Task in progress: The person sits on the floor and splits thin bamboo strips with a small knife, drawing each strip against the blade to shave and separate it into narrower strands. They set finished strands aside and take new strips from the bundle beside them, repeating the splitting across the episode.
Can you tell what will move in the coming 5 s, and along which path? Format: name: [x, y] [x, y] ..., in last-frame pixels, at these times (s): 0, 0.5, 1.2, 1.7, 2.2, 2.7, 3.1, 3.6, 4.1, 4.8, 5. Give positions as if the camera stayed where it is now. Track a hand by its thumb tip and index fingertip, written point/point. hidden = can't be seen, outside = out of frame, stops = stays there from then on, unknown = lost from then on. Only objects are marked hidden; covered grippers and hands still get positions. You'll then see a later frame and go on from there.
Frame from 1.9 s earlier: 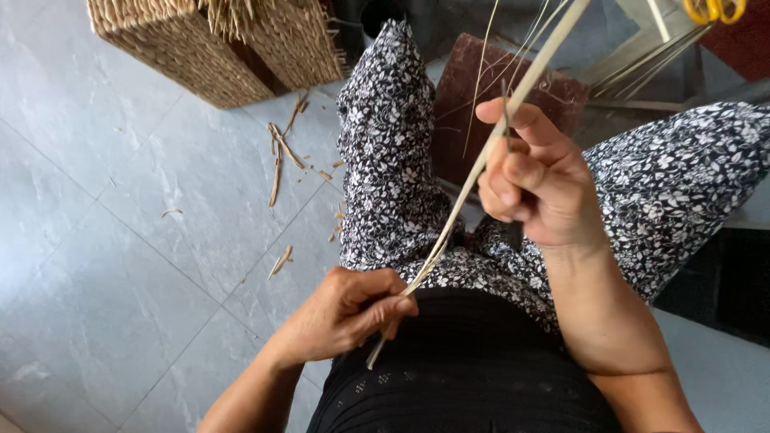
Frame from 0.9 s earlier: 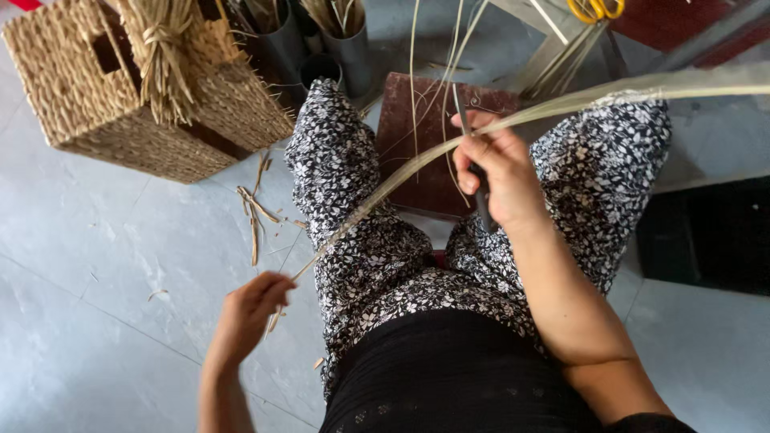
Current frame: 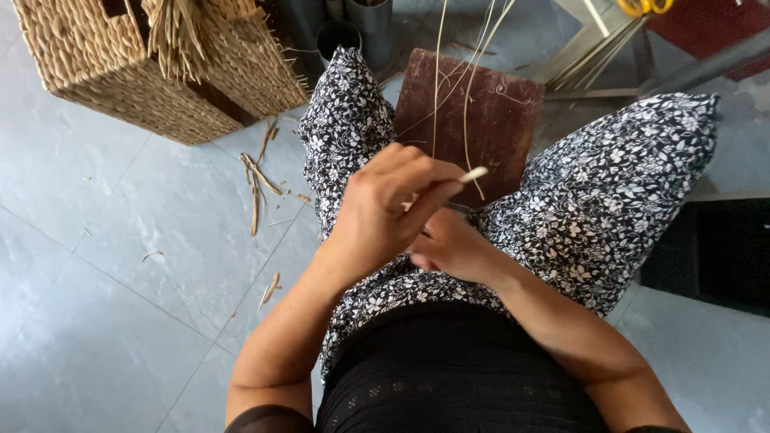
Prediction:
small black-handled knife: [443, 222] [500, 242] [469, 247] [470, 248] [471, 247] [479, 239] [462, 230] [458, 238] [411, 220] [396, 260] [404, 249]
long pale bamboo strip: [451, 184] [436, 183] [442, 190] [441, 191] [437, 198] [448, 198] [441, 187] [417, 167] [443, 123] [387, 128] [382, 131]
left hand: [458, 189]/[459, 174] [437, 191]/[438, 175] [442, 197]/[446, 178] [443, 197]/[444, 181] [439, 200]/[448, 180] [442, 208]/[445, 191] [431, 194]/[429, 172] [453, 164]/[451, 155] [442, 58]/[416, 38] unknown
right hand: [403, 243]/[399, 240] [512, 224]/[487, 168] [483, 227]/[461, 175] [483, 229]/[462, 180] [485, 232]/[463, 191] [493, 219]/[476, 184] [471, 206]/[452, 183] [452, 198]/[428, 171] [393, 194]/[389, 193] [369, 241]/[360, 237] [382, 230]/[373, 229]

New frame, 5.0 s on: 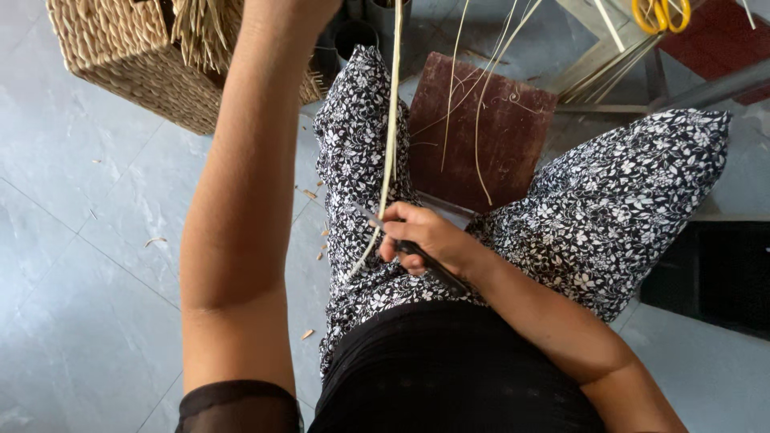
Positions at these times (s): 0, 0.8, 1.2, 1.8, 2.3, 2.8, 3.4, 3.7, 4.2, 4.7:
small black-handled knife: [409, 248] [510, 204] [497, 216] [484, 160] [497, 148] [519, 157] [628, 94] [676, 66] hidden hidden
long pale bamboo strip: [392, 132] [543, 115] [503, 119] [503, 119] [503, 119] [503, 119] [503, 119] [503, 119] [504, 133] [464, 108]
thin bamboo strand: hidden [375, 0] [408, 25] [392, 5] [398, 14] [370, 56] [560, 65] outside outside hidden
right hand: [388, 228]/[379, 226] [501, 177]/[489, 174] [485, 194]/[477, 172] [493, 155]/[481, 127] [503, 123]/[505, 92] [529, 117]/[535, 99] [557, 80]/[538, 94] [657, 11]/[652, 18] outside unknown

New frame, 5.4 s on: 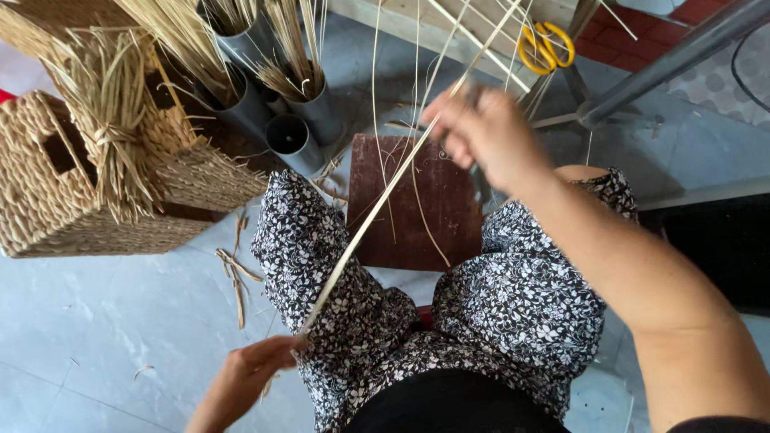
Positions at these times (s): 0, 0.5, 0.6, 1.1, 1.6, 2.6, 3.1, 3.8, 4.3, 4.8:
small black-handled knife: [467, 150] [380, 277] [385, 280] [446, 259] [425, 274] [422, 285] [426, 285] [424, 283] [422, 282] [417, 280]
long pale bamboo strip: [391, 186] [324, 324] [328, 320] [339, 331] [369, 306] [277, 329] [284, 300] [282, 292] stops
left hand: [291, 350]/[304, 330] [373, 238]/[368, 202] [394, 225]/[393, 199] [384, 247]/[399, 227] [393, 269]/[406, 258] [390, 271]/[391, 259] stops
right hand: [441, 103]/[432, 122] [353, 284]/[356, 294] [361, 288]/[366, 298] [451, 271]/[426, 260] [442, 284]/[414, 236] [446, 296]/[413, 254] [445, 297]/[412, 256] [443, 295]/[413, 260] [445, 291]/[415, 266] [443, 288]/[417, 268]

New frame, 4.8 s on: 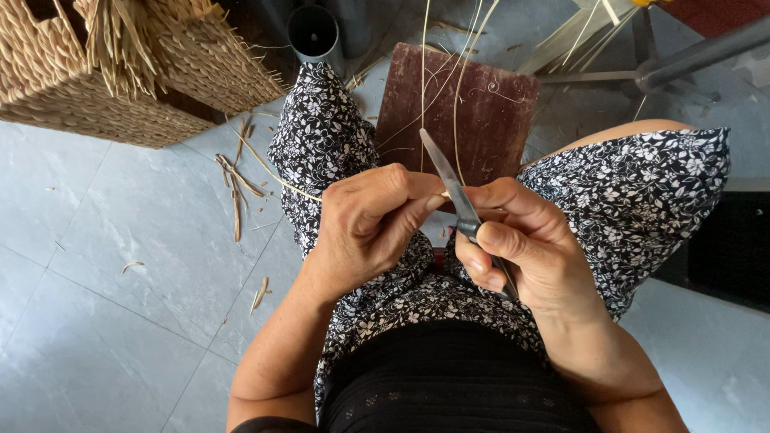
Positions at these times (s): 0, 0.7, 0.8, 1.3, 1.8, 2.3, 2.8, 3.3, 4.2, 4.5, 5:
small black-handled knife: [467, 218] [459, 210] [459, 209] [466, 213] [473, 215] [492, 259] hidden hidden [722, 304] [490, 307] [505, 224]
long pale bamboo strip: [318, 198] [317, 202] [317, 202] [322, 207] [319, 203] [339, 196] [341, 233] [335, 230] [419, 281] [450, 291] [415, 249]
left hand: [440, 198]/[438, 190] [436, 196]/[432, 191] [438, 195]/[435, 189] [442, 202]/[440, 195] [439, 217]/[435, 212] [443, 263]/[452, 258] [389, 405]/[398, 407] [406, 413]/[425, 411] [425, 291]/[414, 275] [444, 304]/[435, 286] [409, 261]/[405, 250]
right hand: [496, 231]/[471, 204] [486, 220]/[470, 200] [487, 218]/[471, 197] [491, 221]/[471, 202] [508, 224]/[477, 207] [531, 254]/[492, 262] unknown

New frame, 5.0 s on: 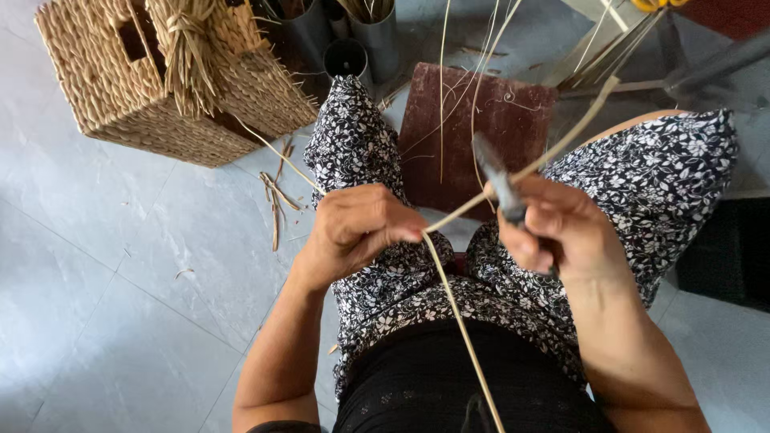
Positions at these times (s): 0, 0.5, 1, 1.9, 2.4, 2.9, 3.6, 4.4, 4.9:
small black-handled knife: [511, 207] [470, 236] [490, 175] [479, 171] [451, 161] [433, 170] [428, 158] [435, 148] [430, 150]
long pale bamboo strip: [426, 231] [442, 221] [418, 191] [410, 160] [408, 155] [412, 148] [409, 138] [411, 132] [410, 126]
left hand: [419, 239]/[416, 230] [431, 226]/[419, 217] [412, 197]/[406, 190] [408, 164]/[406, 165] [393, 160]/[395, 159] [399, 154]/[402, 152] [397, 144]/[400, 146] [396, 137]/[399, 135] [403, 128]/[402, 122]
right hand: [539, 215]/[496, 199] [490, 248]/[456, 214] [507, 180]/[476, 155] [487, 172]/[464, 138] [459, 162]/[434, 138] [439, 170]/[413, 143] [434, 159]/[413, 141] [439, 147]/[418, 127] [431, 150]/[409, 127]

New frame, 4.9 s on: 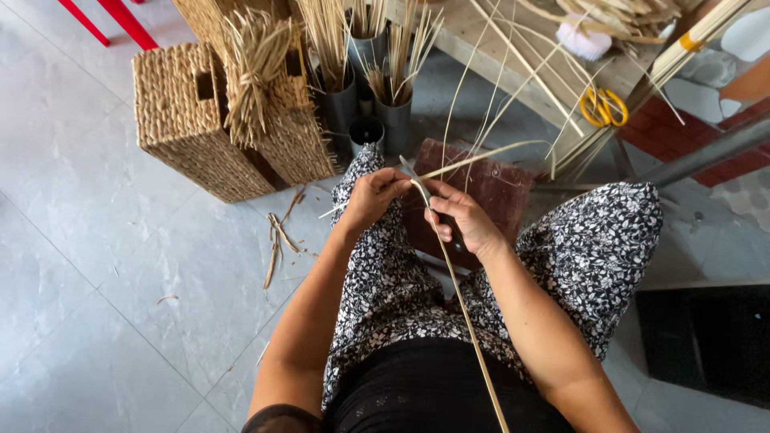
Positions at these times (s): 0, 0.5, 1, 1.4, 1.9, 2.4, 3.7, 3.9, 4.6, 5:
small black-handled knife: [431, 202] [449, 186] [450, 188] [440, 199] [444, 196] [436, 205] [460, 154] [456, 160] [545, 118] [512, 127]
long pale bamboo strip: [416, 182] [422, 171] [435, 169] [430, 183] [425, 187] [424, 191] [380, 241] [380, 248] [363, 253] [407, 239]
left hand: [411, 182]/[410, 178] [421, 170]/[420, 173] [428, 169]/[427, 168] [431, 175]/[432, 180] [424, 181]/[424, 186] [428, 180]/[431, 185] [426, 171]/[436, 175] [424, 180]/[433, 185] [388, 198]/[402, 203] [451, 171]/[466, 177]
right hand: [432, 201]/[416, 182] [452, 181]/[438, 163] [451, 182]/[438, 161] [438, 191]/[424, 173] [437, 186]/[426, 173] [426, 194]/[412, 181] [455, 165]/[467, 132] [454, 169]/[459, 139] [534, 113]/[532, 98] [483, 120]/[486, 123]

